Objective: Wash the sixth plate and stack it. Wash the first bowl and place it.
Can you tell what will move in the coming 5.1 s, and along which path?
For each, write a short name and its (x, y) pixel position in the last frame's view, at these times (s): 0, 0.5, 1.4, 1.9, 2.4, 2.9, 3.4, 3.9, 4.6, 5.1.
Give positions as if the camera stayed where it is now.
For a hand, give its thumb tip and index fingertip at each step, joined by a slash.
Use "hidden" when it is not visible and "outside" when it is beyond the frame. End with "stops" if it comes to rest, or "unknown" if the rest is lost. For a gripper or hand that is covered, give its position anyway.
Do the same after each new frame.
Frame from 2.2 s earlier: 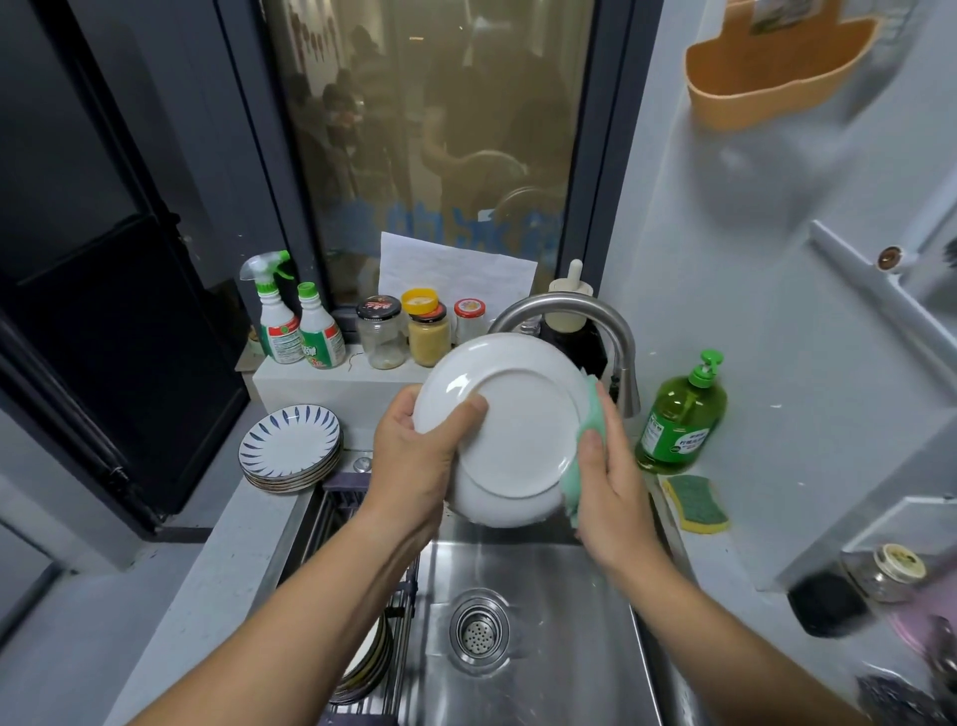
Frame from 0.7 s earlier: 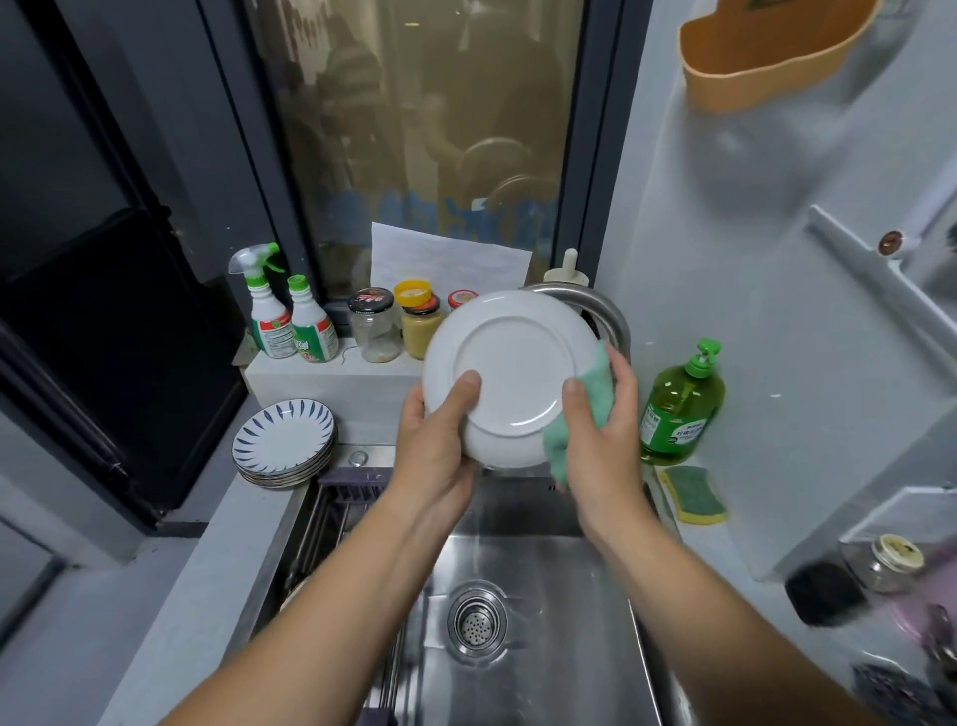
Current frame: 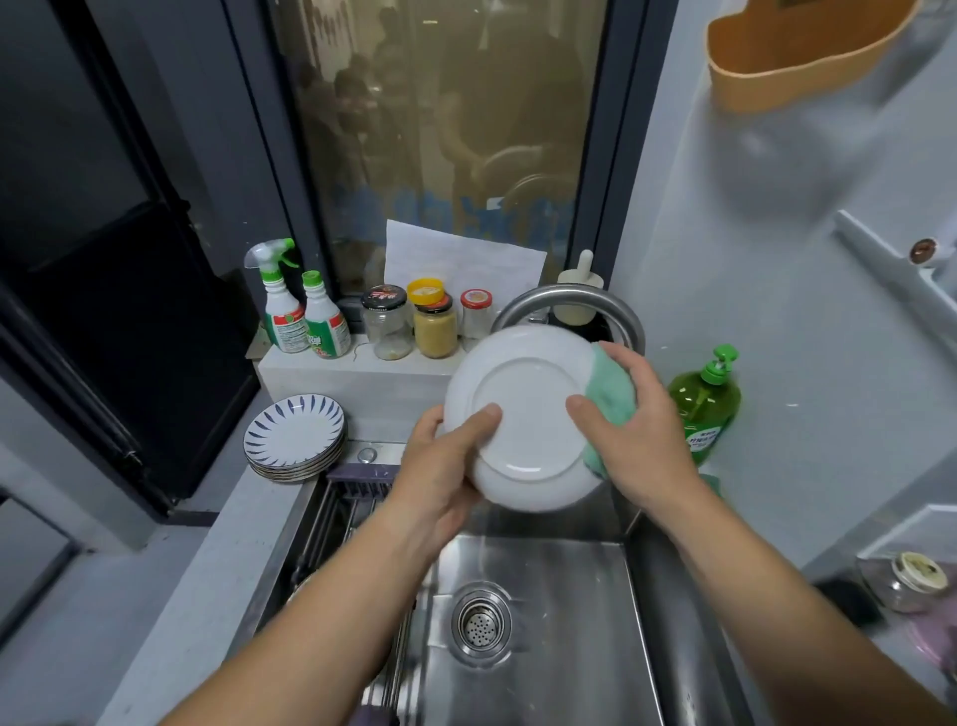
white plate with blue-striped rim: (531, 418) (491, 413) (306, 433) (297, 426) (298, 430) (300, 432) (292, 427) stops
green and pink dishcloth: (609, 398) (521, 495) (346, 431) (336, 436) (339, 433) (349, 415) (373, 456) (394, 564) (368, 594) (372, 592)
white ribbed bowl: (310, 589) (310, 589) (310, 589) (310, 589) (310, 589) (310, 589) (310, 589) (310, 589) (318, 619) (317, 603)
left hand: (505, 420)/(487, 405) (463, 423)/(441, 403) (247, 397)/(271, 412) (244, 405)/(253, 405) (254, 406)/(260, 406) (249, 411)/(255, 421) (242, 420)/(241, 419) (271, 558)/(299, 570) (287, 599)/(316, 592) (284, 576)/(308, 557)
right hand: (570, 398)/(595, 345) (535, 443)/(537, 433) (342, 386)/(327, 408) (329, 393)/(328, 407) (334, 391)/(324, 410) (367, 390)/(350, 401) (384, 423)/(363, 436) (400, 521)/(381, 535) (375, 560)/(353, 562) (391, 555)/(357, 562)

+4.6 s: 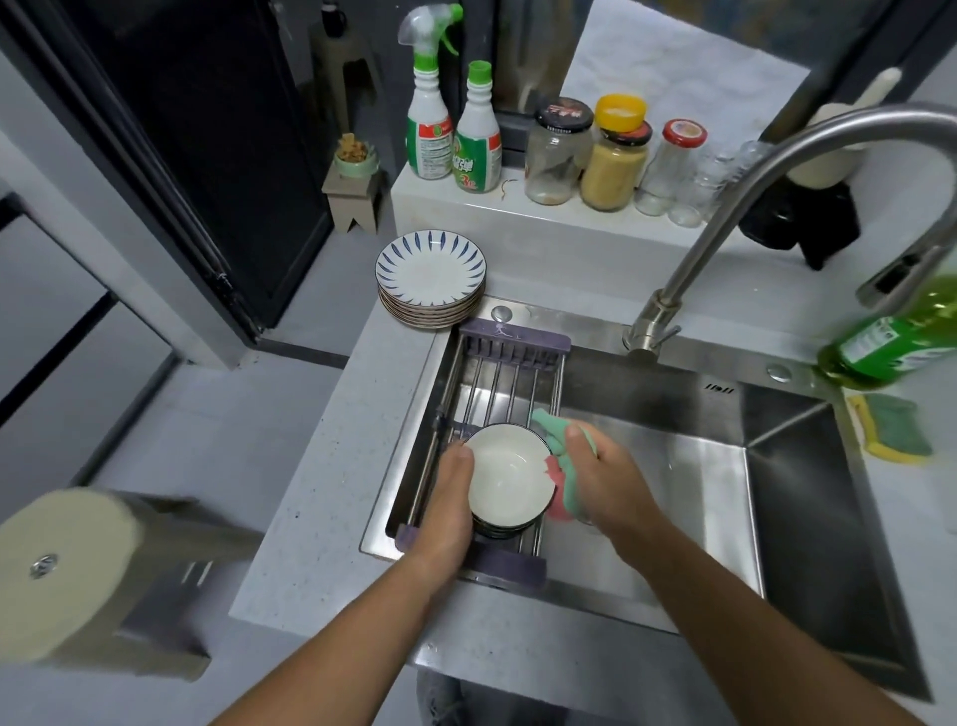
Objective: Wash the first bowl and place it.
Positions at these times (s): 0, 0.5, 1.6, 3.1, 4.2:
green and pink dishcloth: (561, 461) (574, 461) (862, 376) (897, 340) outside
white ribbed bowl: (507, 476) (515, 462) (726, 355) (835, 328) (841, 333)
left hand: (471, 450)/(494, 448) (472, 427)/(491, 412) (739, 301)/(754, 291) (862, 251)/(875, 293) (917, 247)/(898, 335)
right hand: (571, 428)/(541, 426) (594, 427)/(559, 428) (898, 320)/(843, 325) (900, 453)/(863, 351) (876, 387)/(875, 404)

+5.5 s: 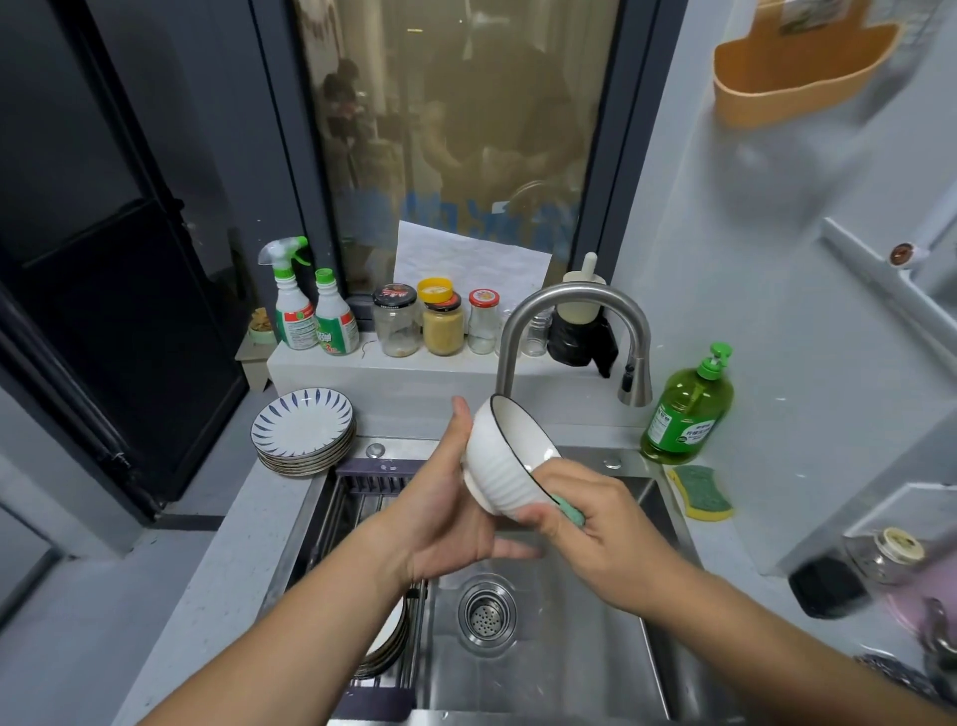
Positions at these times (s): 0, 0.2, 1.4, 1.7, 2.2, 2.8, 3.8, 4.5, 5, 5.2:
green and pink dishcloth: (568, 510) (551, 495) (614, 466) (615, 444) (529, 434) (555, 410) (591, 395) (562, 397) (552, 420) (580, 404)
white ribbed bowl: (508, 457) (511, 445) (535, 472) (532, 452) (529, 476) (531, 452) (538, 417) (537, 450) (513, 410) (529, 420)
left hand: (466, 394)/(560, 457) (517, 456)/(526, 438) (524, 480)/(538, 442) (531, 475)/(525, 425) (564, 496)/(538, 439) (553, 467)/(525, 414) (555, 454)/(538, 434) (549, 455)/(530, 430) (522, 415)/(521, 409) (548, 439)/(531, 433)
right hand: (520, 495)/(514, 508) (511, 487)/(519, 504) (568, 500)/(557, 484) (569, 441)/(552, 430) (553, 435)/(514, 414) (570, 399)/(548, 378) (551, 404)/(566, 363) (589, 409)/(563, 379) (552, 428)/(566, 376) (548, 403)/(564, 369)

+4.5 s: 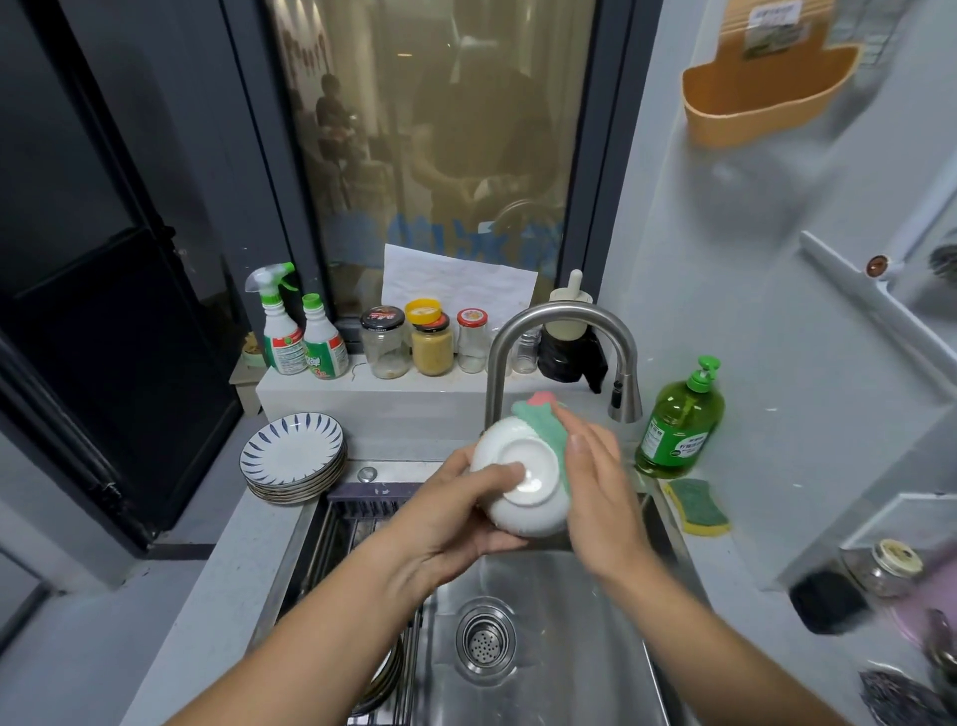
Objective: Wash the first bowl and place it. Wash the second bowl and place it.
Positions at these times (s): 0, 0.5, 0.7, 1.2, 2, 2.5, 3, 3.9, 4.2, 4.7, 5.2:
green and pink dishcloth: (544, 421) (536, 445) (563, 428) (536, 434) (546, 449) (467, 516) (398, 465) (449, 431) (452, 432) (441, 445) (396, 565)
white ribbed bowl: (522, 476) (497, 435) (512, 445) (542, 493) (510, 491) (424, 492) (377, 494) (426, 448) stops
left hand: (533, 481)/(516, 454) (505, 441)/(506, 433) (533, 464)/(516, 457) (543, 488)/(539, 467) (530, 506)/(502, 475) (439, 534)/(404, 468) (366, 481)/(385, 494) (418, 434)/(422, 439) (421, 437)/(423, 442) (393, 447)/(398, 451) (312, 547)/(329, 561)
right hand: (571, 433)/(545, 403) (536, 453)/(548, 399) (530, 428)/(546, 392) (551, 427)/(526, 421) (534, 457)/(525, 434) (463, 453)/(423, 478) (381, 467)/(391, 465) (443, 437)/(444, 437) (447, 439)/(449, 442) (441, 445)/(433, 433) (395, 540)/(376, 545)

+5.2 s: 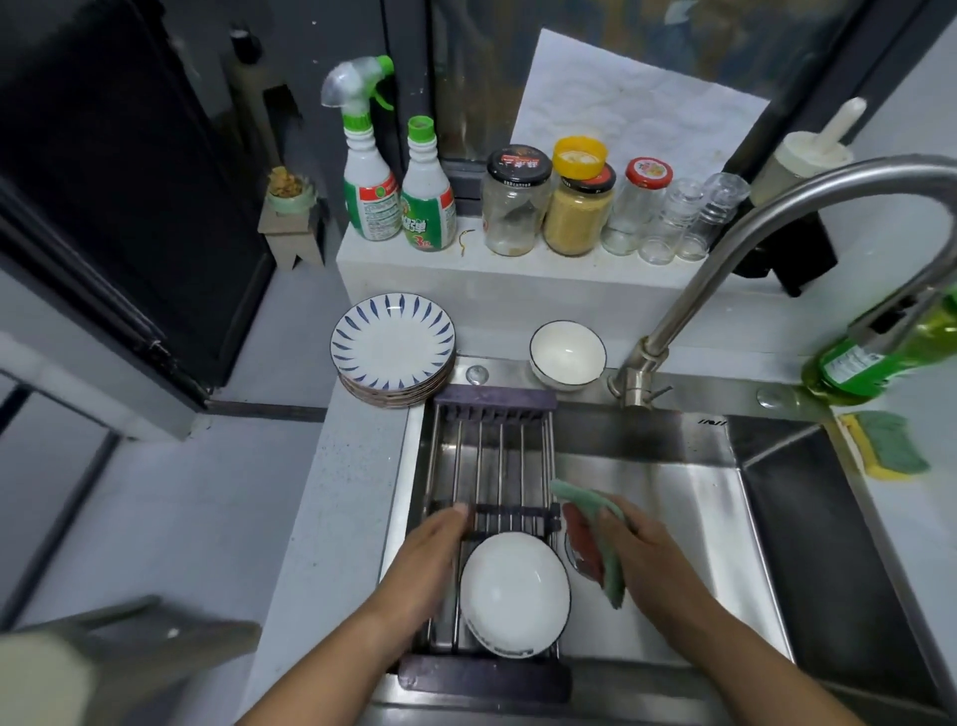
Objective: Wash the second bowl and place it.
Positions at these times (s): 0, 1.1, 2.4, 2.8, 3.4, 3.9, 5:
green and pink dishcloth: (592, 536) (612, 600) outside outside (938, 458) outside outside
yellow duck bowl with white inside: (514, 594) (531, 573) (850, 351) (821, 385) (791, 396) (800, 408) (836, 404)
left hand: (467, 495)/(470, 498) (490, 569)/(505, 533) outside outside/(941, 316) (937, 351)/(937, 356) (937, 355)/(906, 409) outside
right hand: (586, 502)/(556, 504) (619, 570)/(583, 559) outside outside (943, 592)/(889, 486) outside outside

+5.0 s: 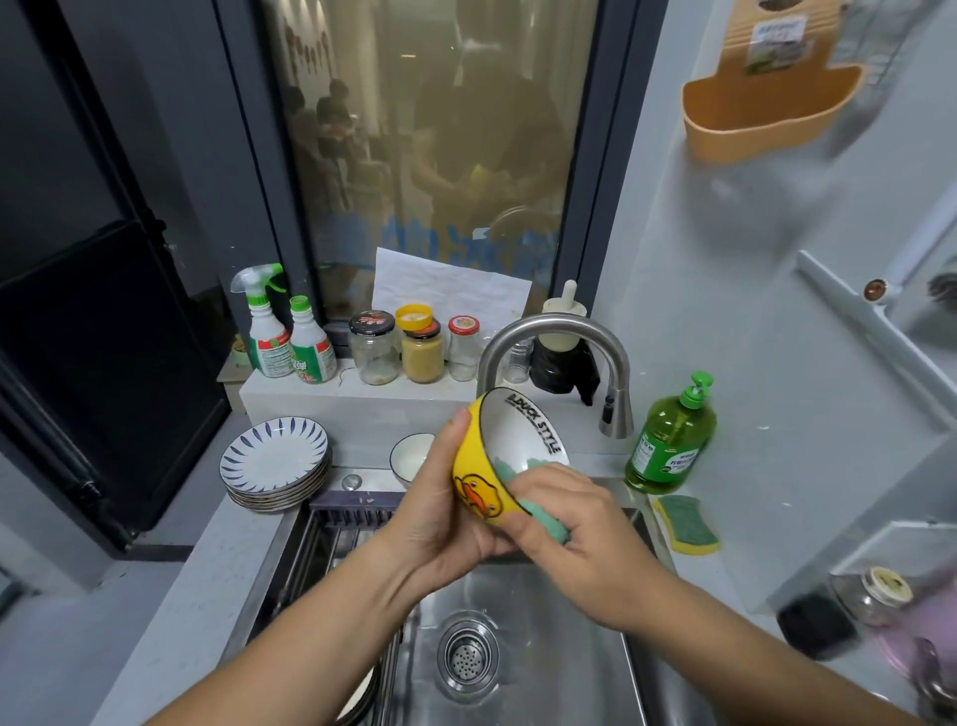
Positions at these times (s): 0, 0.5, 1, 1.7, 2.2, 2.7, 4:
green and pink dishcloth: (534, 500) (554, 498) (579, 502) (548, 479) (534, 457) (579, 458) (573, 447)
yellow duck bowl with white inside: (508, 457) (507, 457) (510, 482) (491, 498) (491, 490) (516, 457) (511, 468)
left hand: (494, 418)/(550, 453) (511, 450)/(532, 436) (498, 447)/(532, 452) (486, 472)/(499, 445) (487, 439)/(514, 450) (469, 415)/(526, 430) (442, 412)/(515, 432)
right hand: (501, 506)/(510, 521) (512, 489)/(531, 524) (528, 497)/(557, 525) (540, 494)/(540, 535) (548, 471)/(543, 426) (585, 455)/(581, 416) (585, 414)/(545, 390)

